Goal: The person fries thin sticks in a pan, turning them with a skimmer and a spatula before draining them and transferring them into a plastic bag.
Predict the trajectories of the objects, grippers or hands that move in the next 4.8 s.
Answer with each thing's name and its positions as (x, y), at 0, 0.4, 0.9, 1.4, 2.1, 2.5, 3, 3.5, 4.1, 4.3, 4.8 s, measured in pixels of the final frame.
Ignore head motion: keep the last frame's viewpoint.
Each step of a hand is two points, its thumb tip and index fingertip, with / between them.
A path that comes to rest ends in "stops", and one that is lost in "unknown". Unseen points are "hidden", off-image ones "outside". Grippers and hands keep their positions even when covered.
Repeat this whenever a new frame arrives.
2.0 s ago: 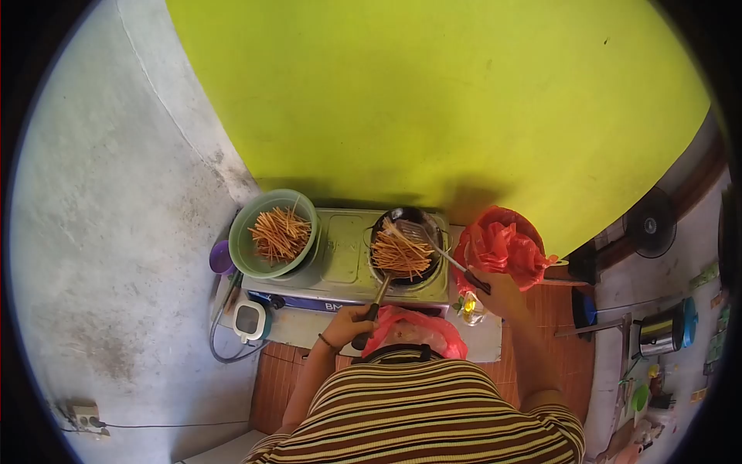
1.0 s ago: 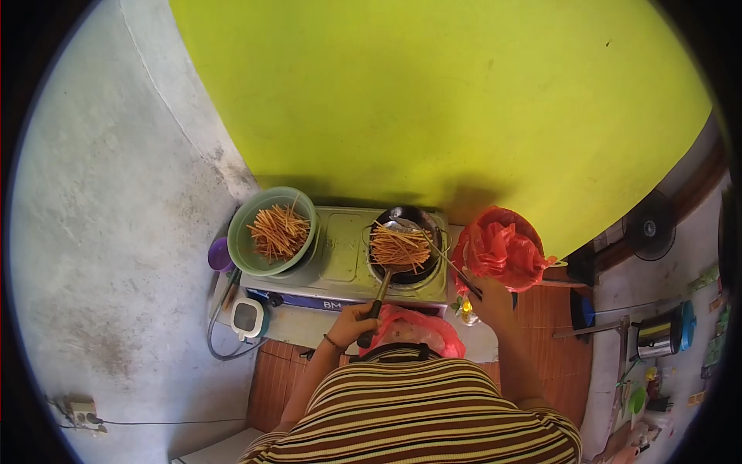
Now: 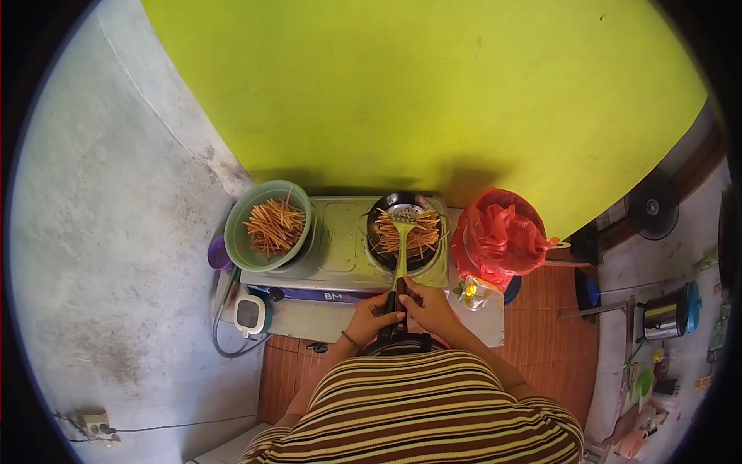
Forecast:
metal skimmer with black handle: (399, 261) (390, 263) (383, 274) (380, 268) (385, 267) (383, 268) (385, 272) (383, 271) (382, 269) (378, 264) (375, 236)
slotted spatula with brown handle: (401, 258) (391, 266) (384, 279) (380, 274) (386, 273) (384, 272) (385, 275) (383, 274) (382, 271) (379, 267) (375, 237)
pile of golden fried sticks: (406, 233) (400, 237) (394, 247) (391, 240) (398, 241) (396, 241) (397, 243) (394, 243) (393, 241) (389, 236) (385, 206)
small bunch of pale thin sticks: hidden hidden hidden hidden hidden hidden hidden hidden hidden (411, 298) (420, 239)
left hand: (402, 316)/(403, 297) (385, 326)/(386, 301) (375, 340)/(376, 313) (373, 335)/(373, 308) (377, 333)/(379, 308) (376, 333)/(377, 308) (376, 334)/(378, 311) (374, 335)/(376, 309) (374, 333)/(376, 307) (373, 327)/(375, 302) (374, 299)/(375, 277)
right hand: (403, 300)/(405, 278) (414, 288)/(410, 278) (405, 321)/(406, 319) (404, 321)/(405, 320) (405, 321)/(404, 319) (403, 322)/(403, 321) (412, 318)/(409, 317) (412, 315)/(409, 314) (413, 305)/(411, 303) (420, 287)/(419, 283) (443, 237)/(444, 235)

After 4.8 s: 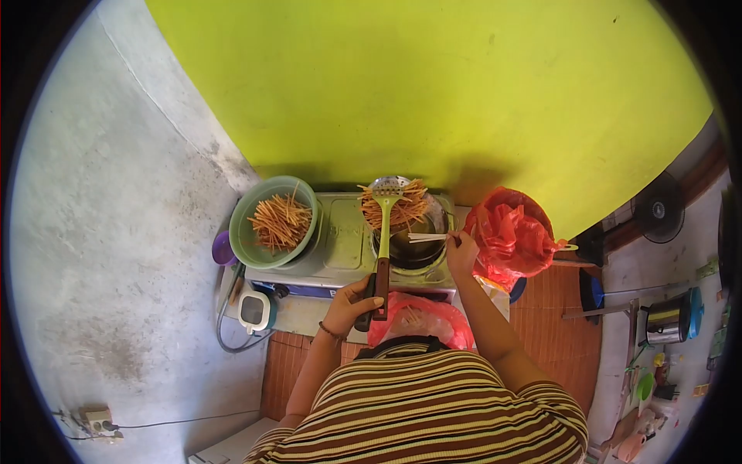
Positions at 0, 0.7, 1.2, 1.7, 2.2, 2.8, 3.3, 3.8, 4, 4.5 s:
metal skimmer with black handle: (384, 235) (391, 236) (402, 253) (399, 256) (392, 248) stops
slotted spatula with brown handle: (384, 237) (393, 236) (409, 254) (433, 254) (456, 263) (446, 270) (434, 270) (443, 262) (437, 265) (428, 268)
pile of golden fried sticks: (394, 205) (402, 208) (410, 225) (405, 228) (398, 217) stops
left hand: (381, 300)/(383, 277) (389, 292)/(391, 274) (408, 307)/(410, 292) (403, 311)/(404, 301) (397, 308)/(398, 301) (395, 308)/(396, 302) (396, 308)/(396, 302) (394, 309)/(395, 289) (396, 307)/(395, 302) (393, 306)/(393, 296)
right hand: (451, 236)/(452, 234) (440, 255)/(439, 251) (411, 285)/(419, 278) (439, 289)/(447, 273) (465, 303)/(472, 284) (466, 306)/(465, 287) (447, 301)/(450, 280) (449, 292)/(454, 276) (447, 294)/(451, 280) (444, 301)/(447, 285)

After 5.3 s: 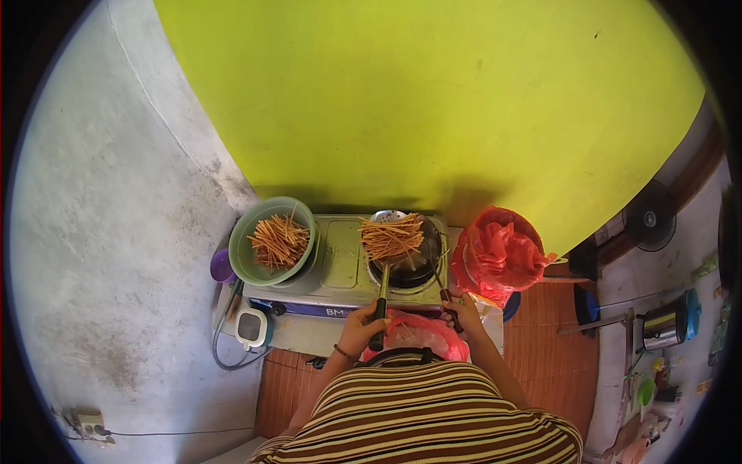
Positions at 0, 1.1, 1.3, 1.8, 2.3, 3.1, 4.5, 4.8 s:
slotted spatula with brown handle: (438, 280) (434, 285) (437, 274) (440, 281) (430, 290) (443, 279) (450, 264) (443, 274)
left hand: (389, 320)/(389, 315) (387, 320)/(389, 311) (386, 320)/(388, 311) (383, 320)/(384, 305) (386, 319)/(388, 313) (383, 320)/(385, 308) stops
right hand: (446, 302)/(450, 292) (443, 311)/(447, 301) (445, 302)/(450, 290) (453, 310)/(457, 296) (446, 321)/(449, 305) (458, 309)/(461, 291) (468, 285)/(468, 291) (466, 286)/(465, 293)

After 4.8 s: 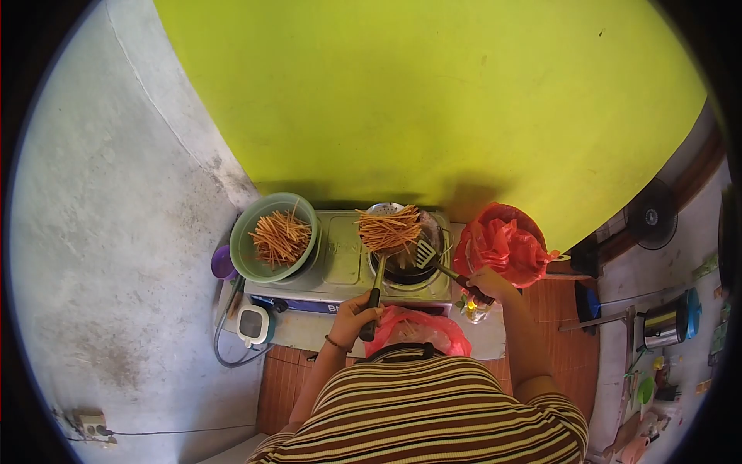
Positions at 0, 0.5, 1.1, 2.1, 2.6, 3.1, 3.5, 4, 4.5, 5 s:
metal skimmer with black handle: (383, 259) (381, 256) (384, 256) (384, 251) (384, 253) (381, 257) (371, 271) (398, 275) stops
slotted spatula with brown handle: (446, 270) (443, 273) (443, 263) (433, 272) (430, 278) (440, 276) (470, 253) (455, 252) (421, 264) (404, 276)
pile of golden fried sticks: (388, 230) (387, 226) (393, 226) (393, 222) (391, 225) (389, 229) (382, 246) (409, 250) (405, 244) (409, 249)
left hand: (381, 309)/(383, 304) (378, 309)/(380, 293) (378, 308)/(380, 291) (374, 300)/(378, 288) (374, 302)/(378, 292) (372, 306)/(376, 294) (366, 316)/(370, 307) (390, 321)/(392, 319) (405, 322)/(404, 317) (408, 326)/(409, 307)
right hand: (469, 282)/(469, 290) (467, 285)/(465, 291) (466, 271)/(469, 278) (447, 301)/(449, 285) (445, 308)/(447, 291) (459, 304)/(459, 289) (501, 281)/(498, 267) (479, 269)/(471, 254) (433, 309)/(436, 279) (403, 313)/(411, 290)

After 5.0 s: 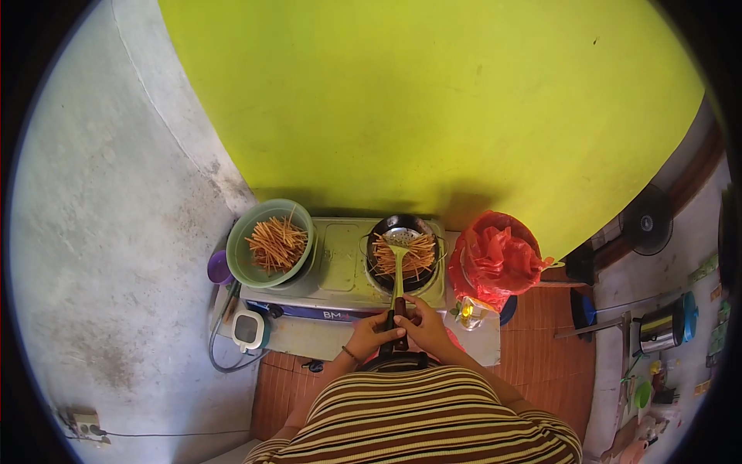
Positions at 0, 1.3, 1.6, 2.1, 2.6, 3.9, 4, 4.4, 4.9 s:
metal skimmer with black handle: (397, 282) (389, 286) (392, 290) (391, 288) (393, 283) (391, 266) (393, 262) (396, 264) (409, 278)
slotted spatula with brown handle: (399, 282) (391, 286) (394, 291) (393, 290) (395, 284) (392, 266) (396, 264) (399, 265) (414, 280)
pile of golden fried sticks: (403, 255) (400, 257) (403, 260) (403, 258) (404, 254) (402, 238) (405, 236) (408, 239) (414, 252)
left hand: (403, 332)/(404, 313) (390, 345)/(389, 320) (393, 349)/(392, 324) (393, 347)/(392, 322) (394, 342)/(393, 317) (390, 325)/(391, 303) (392, 324)/(393, 301) (397, 323)/(398, 302) (414, 330)/(415, 313)
right hand: (398, 319)/(406, 296) (399, 334)/(399, 329) (398, 338)/(402, 332) (402, 343)/(405, 343) (403, 341)/(403, 340) (452, 278)/(451, 274) (443, 270)/(442, 267) (435, 279)/(436, 276) (410, 313)/(407, 311)

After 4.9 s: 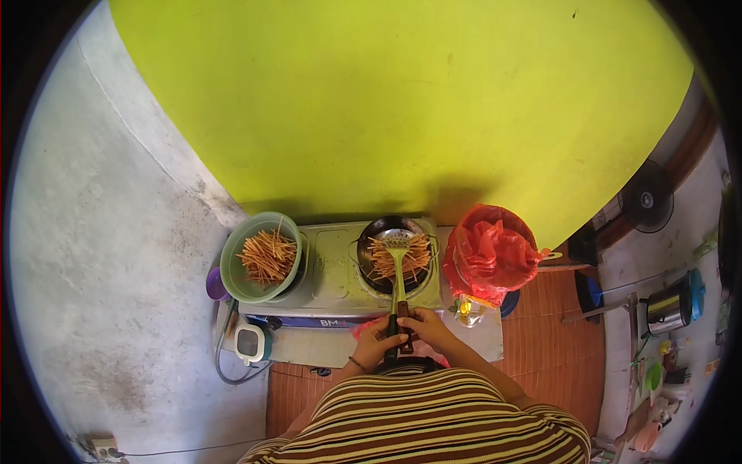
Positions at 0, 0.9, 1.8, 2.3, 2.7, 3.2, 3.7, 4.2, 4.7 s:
metal skimmer with black handle: (395, 285) (393, 280) (388, 285) (372, 276) stops
slotted spatula with brown handle: (401, 287) (417, 271) (437, 269) (433, 299) (427, 296) (418, 285) (427, 287) (428, 293) (433, 284)
pile of golden fried sticks: (399, 258) (396, 254) (390, 258) (374, 246) stops
left hand: (404, 338)/(404, 320) (400, 337)/(401, 322) (396, 336)/(396, 331) (379, 332)/(379, 321) stops
right hand: (400, 320)/(399, 318) (427, 310)/(432, 288) (441, 310)/(450, 287) (453, 330)/(451, 311) (445, 331)/(445, 309) (428, 308)/(430, 294) (437, 309)/(438, 295) (440, 316)/(442, 305) (447, 308)/(447, 297)

